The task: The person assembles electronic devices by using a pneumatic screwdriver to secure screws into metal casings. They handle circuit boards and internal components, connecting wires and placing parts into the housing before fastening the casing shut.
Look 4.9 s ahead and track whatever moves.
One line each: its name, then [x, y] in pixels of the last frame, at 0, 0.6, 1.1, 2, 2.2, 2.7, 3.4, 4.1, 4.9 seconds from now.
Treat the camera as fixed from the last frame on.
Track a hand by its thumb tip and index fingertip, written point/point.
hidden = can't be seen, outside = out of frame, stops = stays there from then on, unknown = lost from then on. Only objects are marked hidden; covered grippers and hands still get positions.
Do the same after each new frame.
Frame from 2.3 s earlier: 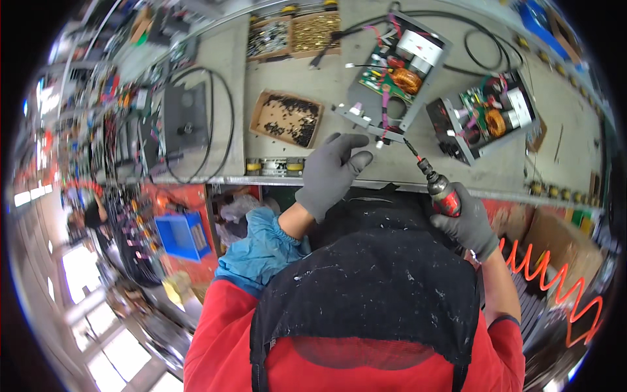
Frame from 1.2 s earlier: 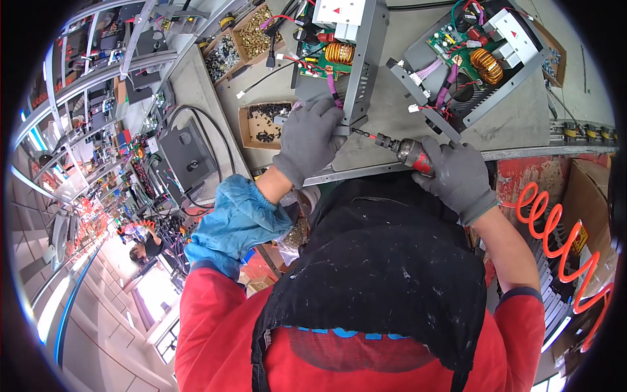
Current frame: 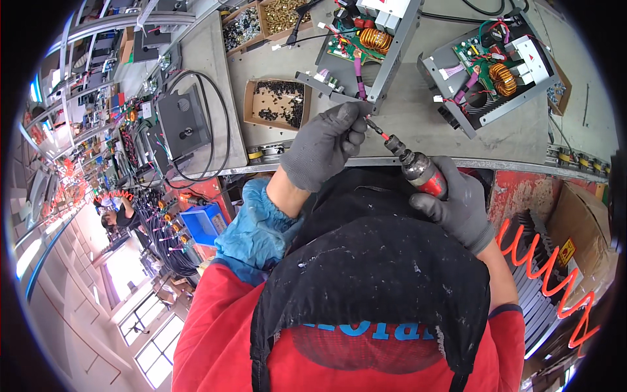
red and silver pneumatic screwdriver: [419, 171] [420, 173] [432, 168] [410, 166] [404, 169] [400, 171] [395, 178] [396, 172] [397, 161]
open grey metal device with copper coil: [364, 44] [364, 44] [364, 48] [354, 77] [355, 75] [359, 87] [358, 84] [356, 87] [355, 77]
left hand: [344, 105]/[367, 109] [367, 110]/[377, 120] [345, 86]/[355, 115] [337, 132]/[353, 132] [338, 129]/[354, 134] [345, 154]/[346, 156] [345, 146]/[350, 148] [340, 145]/[342, 152] [337, 121]/[342, 133]
right hand: [410, 202]/[432, 163] [409, 203]/[429, 166] [420, 201]/[440, 165] [406, 188]/[424, 159] [402, 194]/[417, 165] [403, 193]/[415, 159] [392, 199]/[407, 173] [396, 190]/[411, 162] [396, 183]/[415, 156]

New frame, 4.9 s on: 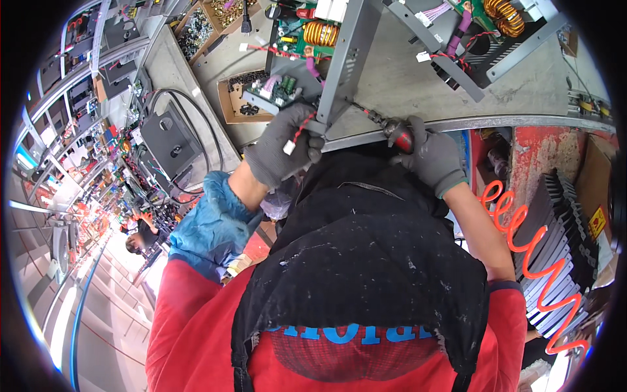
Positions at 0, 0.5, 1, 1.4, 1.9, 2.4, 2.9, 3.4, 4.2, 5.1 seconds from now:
red and silver pneumatic screwdriver: [396, 131] [476, 171] [489, 179] [492, 181] [505, 177] [498, 153] [497, 130] [493, 114] [485, 107] [483, 92]
open grey metal device with copper coil: [318, 49] [312, 27] stops
open grey metal device with copper coil: [478, 34] [478, 34] [478, 34] [478, 34] [483, 22] [483, 15] outside outside outside outside
left hand: [309, 106]/[319, 118] [393, 120]/[408, 120] [410, 96]/[441, 106] [432, 105]/[452, 117] [450, 79]/[457, 100] [451, 58]/[456, 91] [449, 34]/[454, 68] [447, 17]/[454, 50] [492, 4]/outside [486, 3]/outside
right hand: [400, 158]/[416, 123] [470, 208]/[487, 161] [482, 211]/[500, 168] [485, 212]/[499, 174] [487, 220]/[510, 170] [484, 188]/[506, 146] [487, 163]/[507, 129] [485, 143]/[504, 113] [477, 140]/[496, 109] [481, 117]/[502, 100]

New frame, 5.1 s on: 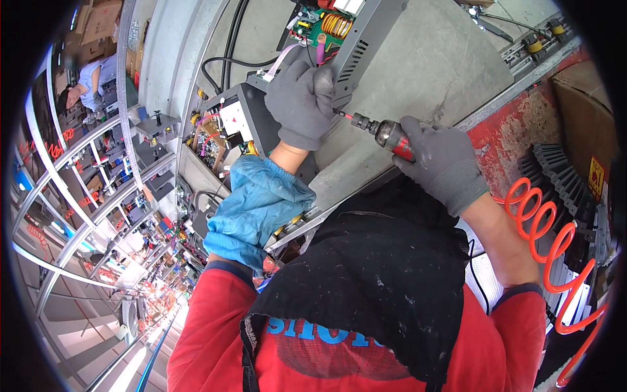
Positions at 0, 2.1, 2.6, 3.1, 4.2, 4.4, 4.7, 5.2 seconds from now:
red and silver pneumatic screwdriver: [392, 136] [404, 161] [401, 154] [400, 151] [401, 146] [411, 172] [399, 167] [400, 161]
open grey metal device with copper coil: [333, 39] [343, 77] [342, 78] [335, 79] [346, 67] [347, 64] [351, 56] [346, 57]
left hand: [336, 73]/[325, 75] [325, 124]/[332, 126] [326, 122]/[339, 125] [328, 123]/[340, 129] [322, 106]/[349, 117] [312, 113]/[351, 124] [326, 104]/[350, 125] [331, 104]/[354, 119]
right hand: [402, 157]/[412, 131] [397, 188]/[417, 156] [397, 179]/[413, 149] [402, 171]/[415, 146] [402, 172]/[416, 143] [402, 200]/[423, 161] [391, 202]/[413, 160] [394, 196]/[414, 161]

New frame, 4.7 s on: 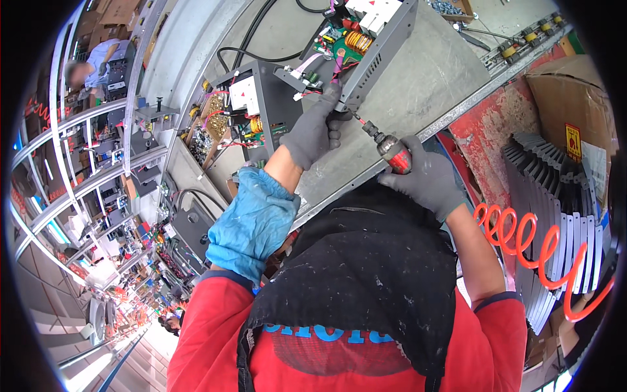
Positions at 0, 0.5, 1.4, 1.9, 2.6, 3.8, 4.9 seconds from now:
red and silver pneumatic screwdriver: [392, 151] [393, 145] [461, 122] [487, 121] [487, 121] [487, 121] hidden
grey conveyor pallet board: [404, 88] [404, 88] [404, 88] [316, 136] [323, 111] hidden hidden
grey conveyor pallet board: [196, 201] [196, 201] [196, 201] [196, 201] [196, 201] hidden [206, 212]
left hand: [332, 84]/[349, 109] [336, 85]/[354, 104] [344, 166]/[354, 164] [324, 203]/[334, 192] [286, 160]/[289, 152] [442, 35]/[437, 33] [200, 271]/[201, 271]
right hand: [385, 181]/[405, 145] [389, 176]/[406, 144] [464, 133]/[460, 120] [489, 122]/[484, 112] [462, 140]/[468, 118] [457, 158]/[468, 139] [259, 235]/[246, 231]

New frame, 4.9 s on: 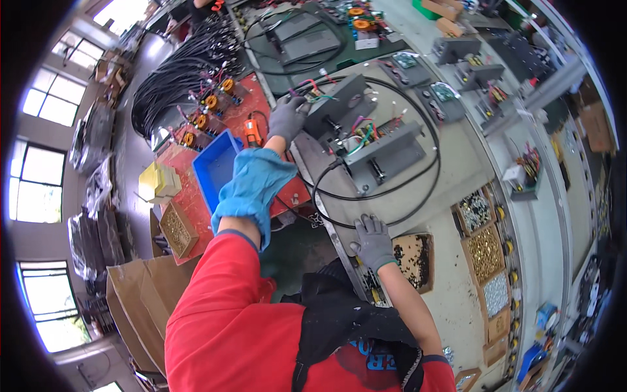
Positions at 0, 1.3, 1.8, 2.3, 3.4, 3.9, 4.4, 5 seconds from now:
grey conveyor pallet board: [392, 147] [438, 287] [459, 323] [463, 345] [450, 380] stops
grey metal chassis with wires and power cord: [335, 106] [411, 265] [436, 339] stops
left hand: [307, 105]/[303, 99] [392, 289]/[388, 273] [412, 296]/[411, 289] [415, 258]/[420, 238] [436, 253]/[433, 256] [448, 298]/[444, 300] [458, 323]/[453, 324] [452, 355]/[443, 353]
right hand: [356, 245]/[362, 222] [411, 352]/[425, 345] [444, 378]/[447, 378] [436, 390]/outside [395, 388]/[399, 388] [396, 390]/[397, 388] outside outside/[411, 391]

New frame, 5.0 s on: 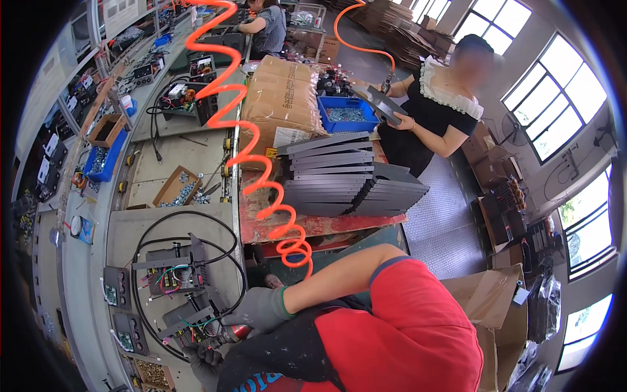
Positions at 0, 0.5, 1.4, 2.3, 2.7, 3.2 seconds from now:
red and silver pneumatic screwdriver: [237, 331] [249, 331] [258, 324] [278, 301] [295, 301] [265, 298]
grey metal chassis with wires and power cord: [194, 319] [194, 319] [194, 319] [194, 319] [194, 319] [204, 329]
left hand: [180, 348]/[190, 347] [193, 339]/[202, 337] [214, 342]/[219, 330] [213, 350]/[221, 345] [202, 335]/[192, 327] [196, 330]/[196, 312]
right hand: [254, 338]/[226, 318] [264, 339]/[242, 317] [271, 338]/[254, 310] [289, 325]/[272, 291] [306, 315]/[292, 295] [273, 310]/[265, 292]

